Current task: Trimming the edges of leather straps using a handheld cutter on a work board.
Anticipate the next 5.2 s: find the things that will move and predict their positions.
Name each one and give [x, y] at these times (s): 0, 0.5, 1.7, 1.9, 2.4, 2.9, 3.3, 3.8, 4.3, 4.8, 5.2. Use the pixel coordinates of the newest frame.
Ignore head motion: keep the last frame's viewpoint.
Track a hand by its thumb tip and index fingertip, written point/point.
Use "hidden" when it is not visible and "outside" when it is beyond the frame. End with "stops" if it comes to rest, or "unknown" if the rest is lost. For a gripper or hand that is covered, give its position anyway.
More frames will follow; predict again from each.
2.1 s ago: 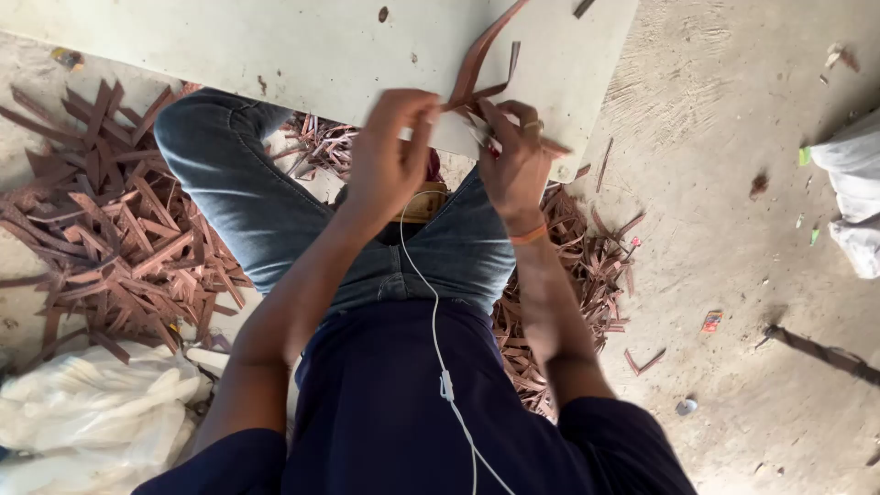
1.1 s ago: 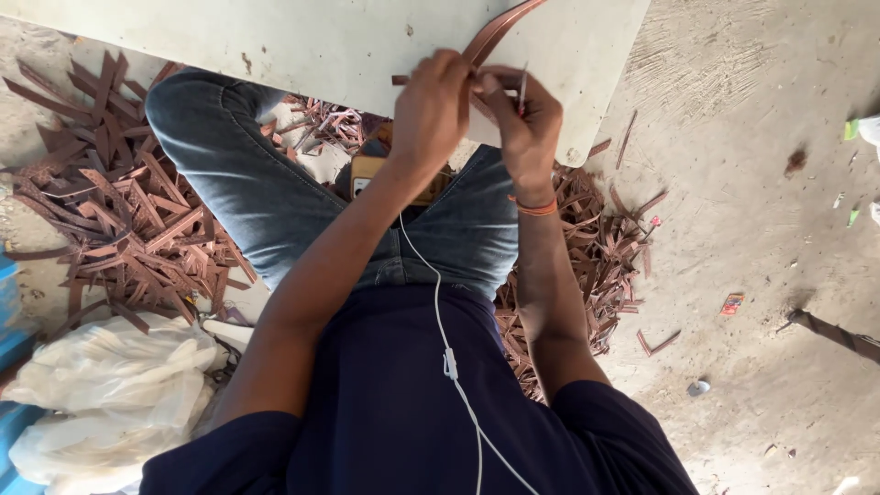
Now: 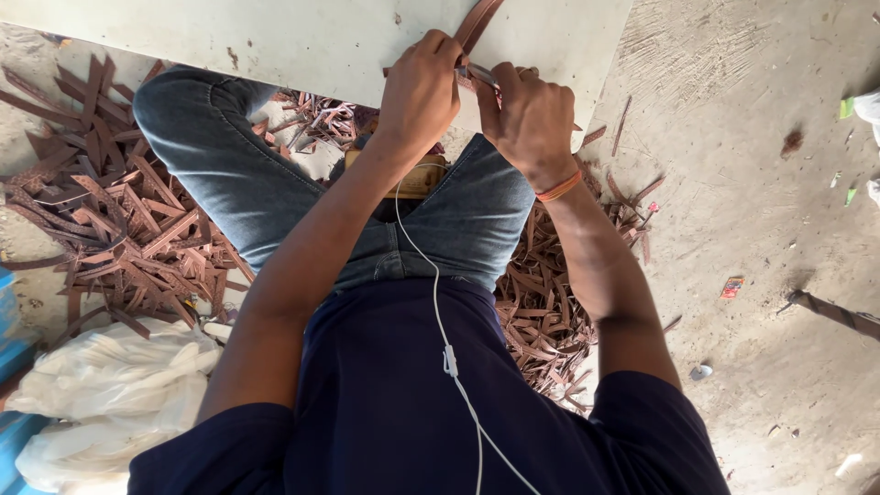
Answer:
thin brown leather strip: hidden hidden [448, 74] [452, 75] [447, 82] [442, 89] [441, 79] [415, 55] [438, 71] [427, 75] [419, 63]
left hand: [449, 72]/[457, 61] [454, 62]/[449, 62] [451, 68]/[447, 67] [445, 73]/[448, 66] [446, 61]/[443, 56] [450, 80]/[448, 74] [438, 81]/[439, 66] [430, 58]/[435, 63] [436, 76]/[431, 68] [432, 80]/[430, 74] [431, 73]/[425, 72]

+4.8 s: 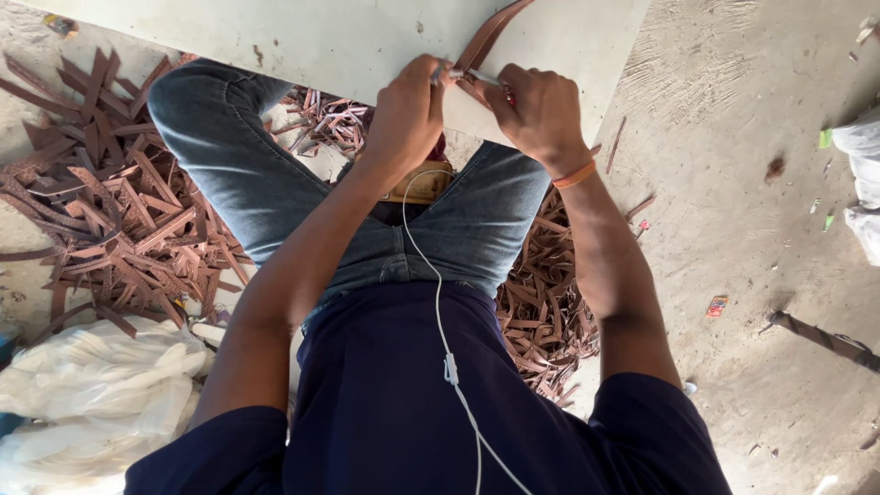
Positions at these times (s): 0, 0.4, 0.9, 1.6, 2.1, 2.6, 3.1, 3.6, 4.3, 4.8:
small red-handled thread snips: [492, 83] [481, 78] [473, 80] [476, 76] [489, 74] [365, 159] [522, 119] [522, 109] [556, 104] [511, 74]
V-shaped brown leather strap: [467, 66] [465, 62] [461, 60] [462, 61] [460, 58] [304, 82] hidden hidden hidden hidden
thin brown leather strip: [439, 73] [431, 61] [421, 46] [438, 90] [363, 76] hidden hidden hidden hidden hidden
thin brown leather strip: hidden hidden hidden hidden hidden hidden hidden hidden [479, 47] [463, 70]
left hand: [443, 78]/[441, 72] [442, 72]/[435, 71] [429, 58]/[431, 71] [434, 89]/[440, 73] [358, 73]/[372, 70] [342, 135]/[343, 127] outside unknown
right hand: [483, 83]/[506, 101] [475, 79]/[502, 102] [466, 82]/[493, 99] [466, 78]/[499, 93] [475, 70]/[497, 71] [332, 161]/[336, 125] [492, 102]/[489, 106] [493, 99]/[491, 100] [537, 92]/[544, 85] [486, 76]/[502, 76]

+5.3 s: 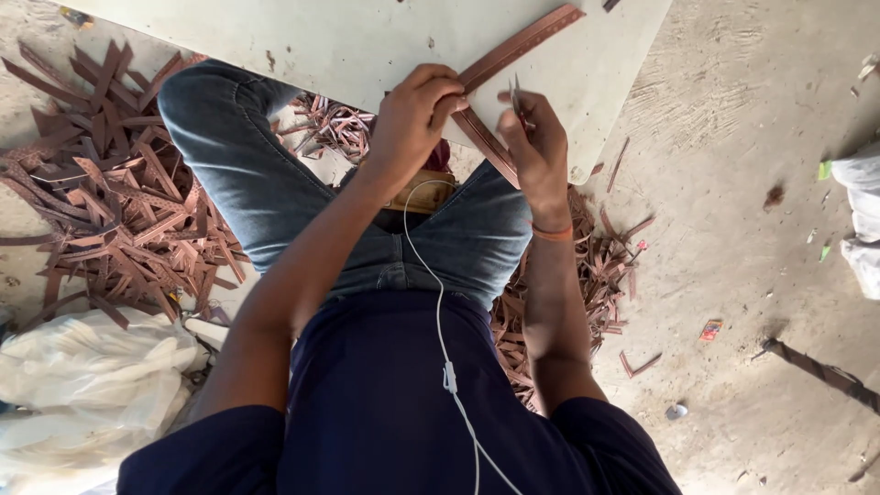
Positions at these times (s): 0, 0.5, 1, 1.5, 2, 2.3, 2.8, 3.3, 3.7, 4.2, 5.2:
small red-handled thread snips: [517, 100] [490, 114] [481, 107] [487, 109] [482, 104] [482, 109] [479, 105] [482, 104] [483, 104] [472, 103] [473, 99]
thin brown leather strip: [462, 99] [449, 105] [449, 109] [435, 107] [432, 113] [430, 116] [427, 100] [433, 124] [427, 122] stops
left hand: [461, 97]/[459, 90] [469, 82]/[453, 84] [470, 86]/[450, 80] [460, 83]/[449, 83] [460, 102]/[449, 99] [450, 87]/[440, 85] [452, 78]/[443, 84] [453, 97]/[441, 98] [446, 98]/[436, 91] [433, 77]/[430, 86] [437, 87]/[435, 88]
right hand: [503, 112]/[500, 103] [483, 114]/[495, 128] [477, 105]/[496, 123] [484, 107]/[501, 125] [481, 105]/[501, 122] [480, 111]/[502, 125] [478, 108]/[497, 124] [478, 105]/[500, 115] [481, 101]/[497, 121] [474, 108]/[497, 123] [468, 101]/[493, 114]

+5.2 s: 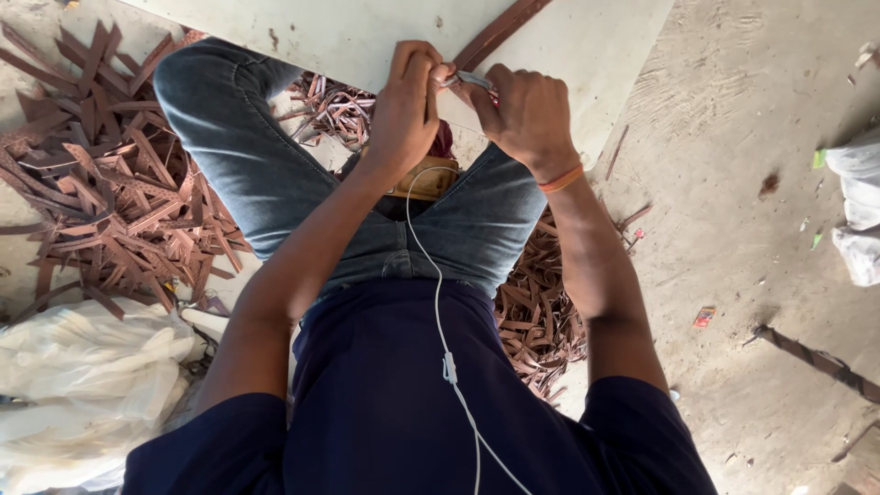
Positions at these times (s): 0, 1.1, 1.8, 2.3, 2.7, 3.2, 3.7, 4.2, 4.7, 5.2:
thin brown leather strip: [428, 102] [427, 100] [433, 105] [441, 104] [416, 85] [420, 95] [408, 99] [414, 100] [406, 85] [408, 87]
left hand: [439, 69]/[437, 70] [446, 71]/[439, 68] [446, 70]/[432, 71] [447, 69]/[435, 69] [427, 55]/[423, 61] [436, 62]/[425, 63] [428, 72]/[427, 72] [422, 64]/[421, 66] [419, 55]/[419, 62] [418, 56]/[417, 62]
right hand: [470, 85]/[496, 99] [471, 85]/[492, 95] [470, 84]/[489, 97] [464, 89]/[491, 109] [461, 86]/[490, 104] [461, 82]/[488, 104] [466, 76]/[488, 98] [455, 81]/[484, 96] [452, 89]/[480, 103] [453, 90]/[483, 106]

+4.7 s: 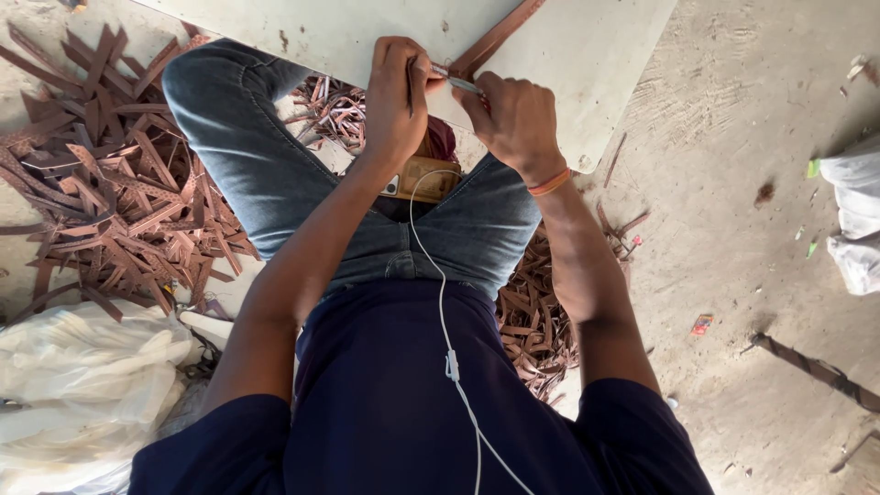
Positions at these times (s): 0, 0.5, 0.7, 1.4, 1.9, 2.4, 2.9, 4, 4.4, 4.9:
small red-handled thread snips: [469, 87] [471, 87] [466, 84] [493, 125] [316, 197] [524, 98] [538, 114] [502, 120] [515, 82] [514, 85]
V-shaped brown leather strap: [463, 69] [463, 69] [463, 68] [456, 83] [241, 143] hidden hidden hidden hidden hidden
V-shaped brown leather strap: hidden hidden hidden hidden hidden hidden hidden [454, 67] [465, 56] [473, 51]
thin brown leather strip: [410, 85] [412, 87] [411, 86] [244, 131] hidden hidden hidden hidden hidden hidden
left hand: [423, 56]/[423, 62] [423, 56]/[421, 63] [423, 56]/[422, 64] [271, 120]/[273, 119] [371, 147]/[365, 128] [401, 151]/[401, 149] outside [466, 115]/[469, 108] [465, 83]/[461, 59] [465, 63]/[459, 60]
right hand: [455, 90]/[483, 103] [456, 91]/[486, 107] [454, 91]/[483, 105] [462, 118]/[492, 103] [302, 207]/[311, 179] [498, 96]/[497, 89] [521, 97]/[512, 98] [496, 106]/[494, 100] [503, 77]/[516, 59] [493, 66]/[493, 51]

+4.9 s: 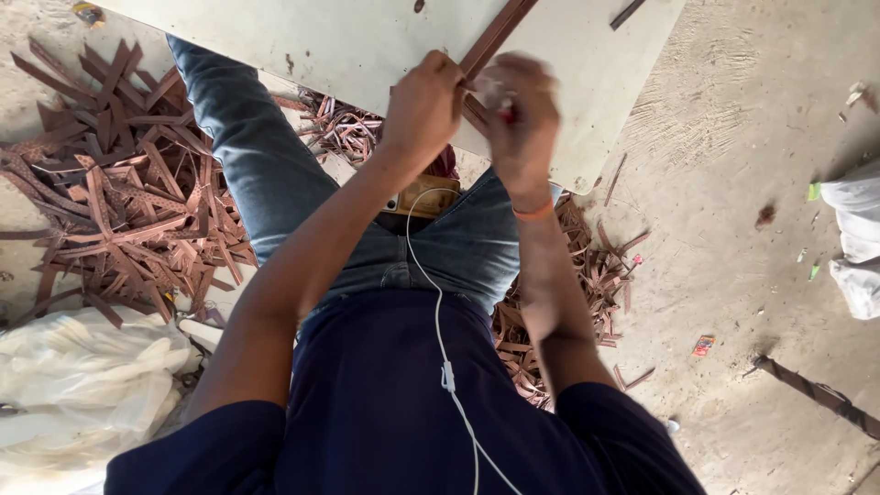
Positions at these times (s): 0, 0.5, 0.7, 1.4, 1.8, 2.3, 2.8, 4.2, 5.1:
small red-handled thread snips: [505, 110] [481, 98] [477, 101] [482, 97] [480, 93] [478, 100] [475, 94] [464, 82] [468, 92]
left hand: [459, 88]/[453, 85] [450, 76]/[448, 78] [449, 76]/[448, 77] [443, 71]/[448, 74] [447, 100]/[452, 91] [441, 72]/[441, 77] [440, 68]/[442, 74] [434, 84]/[440, 77] [417, 70]/[419, 73]
right hand: [485, 92]/[484, 79] [476, 98]/[492, 110] [473, 100]/[496, 114] [477, 94]/[496, 116] [470, 92]/[495, 111] [475, 101]/[496, 115] [471, 96]/[488, 112] [464, 87]/[489, 103] [459, 93]/[486, 109]

